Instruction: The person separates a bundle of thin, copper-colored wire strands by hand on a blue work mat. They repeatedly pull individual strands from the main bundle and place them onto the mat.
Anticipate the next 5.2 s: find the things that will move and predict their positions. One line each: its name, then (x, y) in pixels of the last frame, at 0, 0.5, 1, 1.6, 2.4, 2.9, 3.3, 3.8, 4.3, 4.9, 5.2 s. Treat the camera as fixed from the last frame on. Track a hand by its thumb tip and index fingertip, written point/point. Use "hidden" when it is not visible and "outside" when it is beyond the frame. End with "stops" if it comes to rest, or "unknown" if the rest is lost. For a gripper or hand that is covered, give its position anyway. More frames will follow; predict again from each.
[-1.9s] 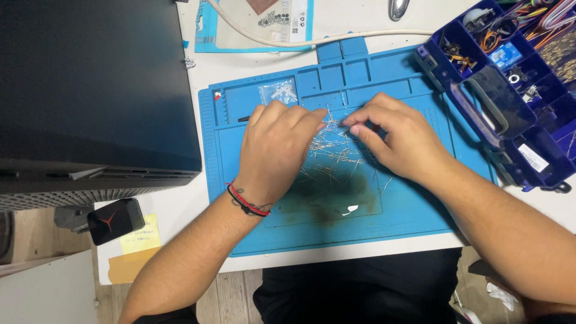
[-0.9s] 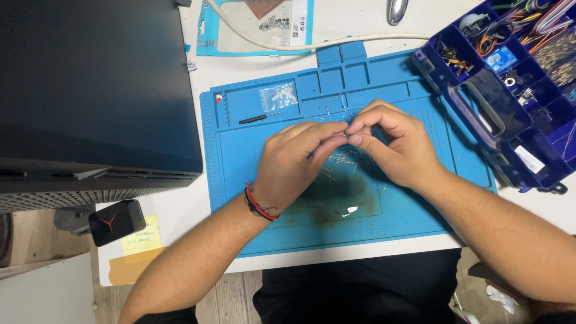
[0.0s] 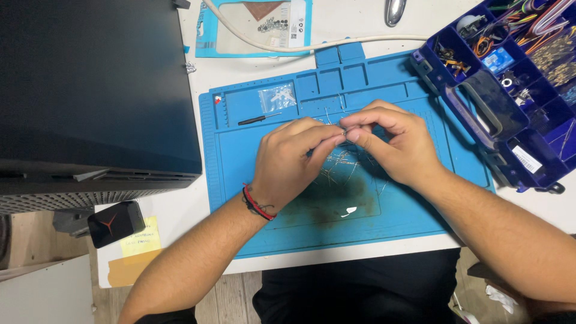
thin wire-lead component: (346, 132) (344, 131) (342, 131) (537, 41) hidden hidden hidden hidden hidden hidden hidden
left hand: (339, 136)/(344, 131) (337, 136)/(344, 129) (339, 137)/(341, 132) (351, 148)/(342, 132) (325, 139)/(334, 128) (338, 148)/(329, 148) (324, 129)/(322, 123) (325, 130)/(324, 123) stops
right hand: (347, 132)/(344, 124) (346, 135)/(347, 126) (344, 141)/(345, 128) (528, 49)/(550, 42) (462, 110)/(469, 87) (352, 148)/(354, 138) (346, 125)/(345, 102) (353, 109)/(356, 105) stops

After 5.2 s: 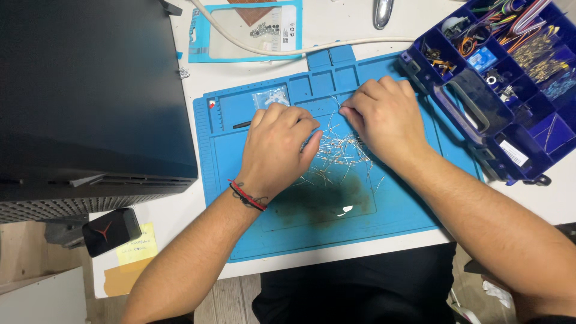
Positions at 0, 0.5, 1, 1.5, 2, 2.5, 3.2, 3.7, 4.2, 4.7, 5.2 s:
thin wire-lead component: (338, 106) (340, 124) (342, 141) (340, 139) (342, 142) (336, 136) (330, 130) (329, 137) (335, 128) (339, 124) (350, 130)
left hand: (319, 133)/(316, 128) (326, 134)/(329, 110) (330, 141)/(338, 139) (335, 140)/(336, 141) (338, 144)/(341, 141) (322, 138)/(322, 132) (323, 139)/(320, 135) (326, 141)/(321, 141) (328, 132)/(327, 129) (326, 129)/(330, 123) (336, 135)/(333, 129)
right hand: (346, 108)/(350, 106) (342, 123)/(350, 125) (340, 139)/(351, 140) (345, 139)/(347, 141) (342, 145)/(344, 143) (345, 137)/(341, 126) (337, 131)/(344, 128) (338, 135)/(340, 133) (339, 132)/(338, 127) (347, 122)/(348, 120) (345, 130)/(351, 129)

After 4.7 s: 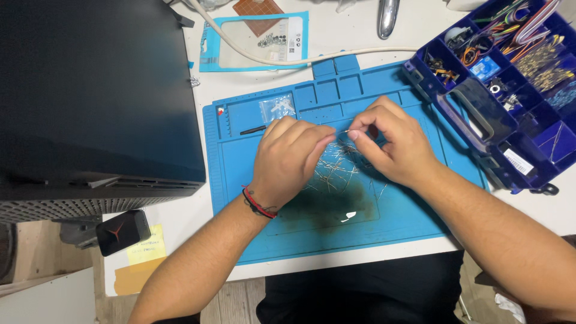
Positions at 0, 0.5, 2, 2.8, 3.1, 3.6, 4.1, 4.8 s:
thin wire-lead component: (343, 132) (353, 138) (349, 145) stops
left hand: (330, 137)/(334, 131) (340, 143)/(336, 138) (341, 150)/(345, 147) (338, 147)/(344, 142) (340, 147)/(342, 142) (338, 148)/(343, 147) (338, 149)/(345, 146) (343, 146)/(345, 145)
right hand: (351, 131)/(352, 129) (349, 139)/(354, 138) (354, 137)/(355, 141) (347, 138)/(350, 141) (347, 136)/(351, 143) (347, 144)/(349, 145) (349, 146)/(355, 142) (351, 144)/(355, 141)

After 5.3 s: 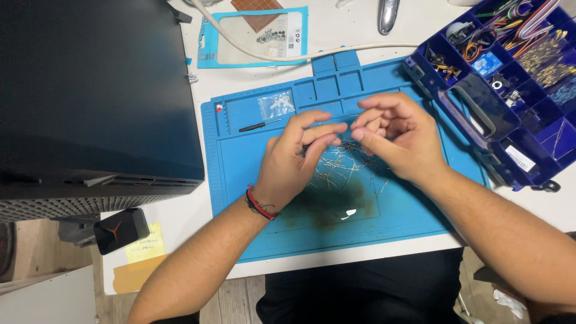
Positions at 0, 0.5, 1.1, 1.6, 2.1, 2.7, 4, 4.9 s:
thin wire-lead component: (353, 131) (345, 140) (346, 139) (348, 143) (346, 147) (565, 48) hidden hidden
left hand: (332, 137)/(332, 126) (343, 146)/(340, 137) (342, 145)/(337, 139) (340, 145)/(342, 143) (346, 152)/(345, 150) (348, 152)/(340, 148) (341, 166)/(333, 159) (352, 159)/(358, 150)
right hand: (356, 133)/(363, 107) (348, 136)/(348, 134) (350, 135)/(350, 135) (352, 133)/(351, 136) (349, 145)/(348, 143) (572, 50)/(571, 59) (375, 149)/(378, 143) (361, 153)/(359, 151)

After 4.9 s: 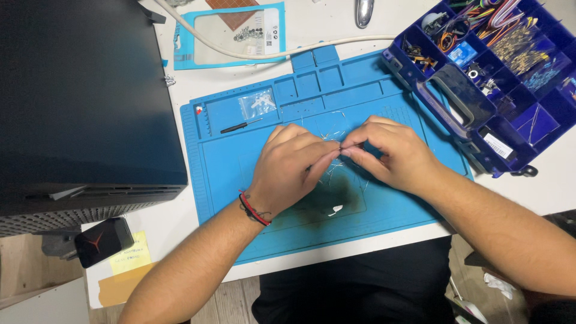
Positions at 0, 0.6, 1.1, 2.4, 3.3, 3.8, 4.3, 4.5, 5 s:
left hand: (335, 154)/(340, 145) (332, 149)/(340, 146) (332, 146)/(337, 140) (333, 147)/(332, 146) (330, 147)/(329, 149) (330, 149)/(330, 149) (337, 153)/(339, 151) stops
right hand: (344, 148)/(342, 146) (344, 150)/(345, 137) (345, 145)/(350, 142) (347, 145)/(348, 145) (350, 142)/(352, 137) (351, 149)/(356, 128) (339, 155)/(343, 151) (344, 152)/(347, 152) (345, 155)/(350, 154)

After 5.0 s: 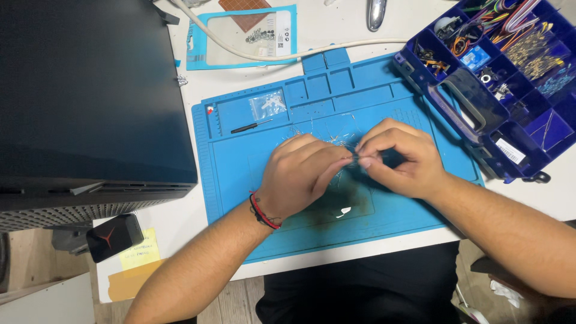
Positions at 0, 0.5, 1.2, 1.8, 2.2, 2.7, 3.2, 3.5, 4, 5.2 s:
thin wire-lead component: (356, 157) (354, 156) (352, 159) (352, 148) (352, 152) (356, 145) (354, 152) (354, 147) (351, 156) (352, 159)
right hand: (355, 158)/(361, 157) (356, 158)/(364, 157) (353, 157)/(355, 158) (357, 152)/(360, 149) (354, 152)/(356, 148) (362, 142)/(360, 142) (359, 148)/(354, 149) (358, 147)/(360, 144) (354, 153)/(353, 152) (357, 151)/(352, 153)

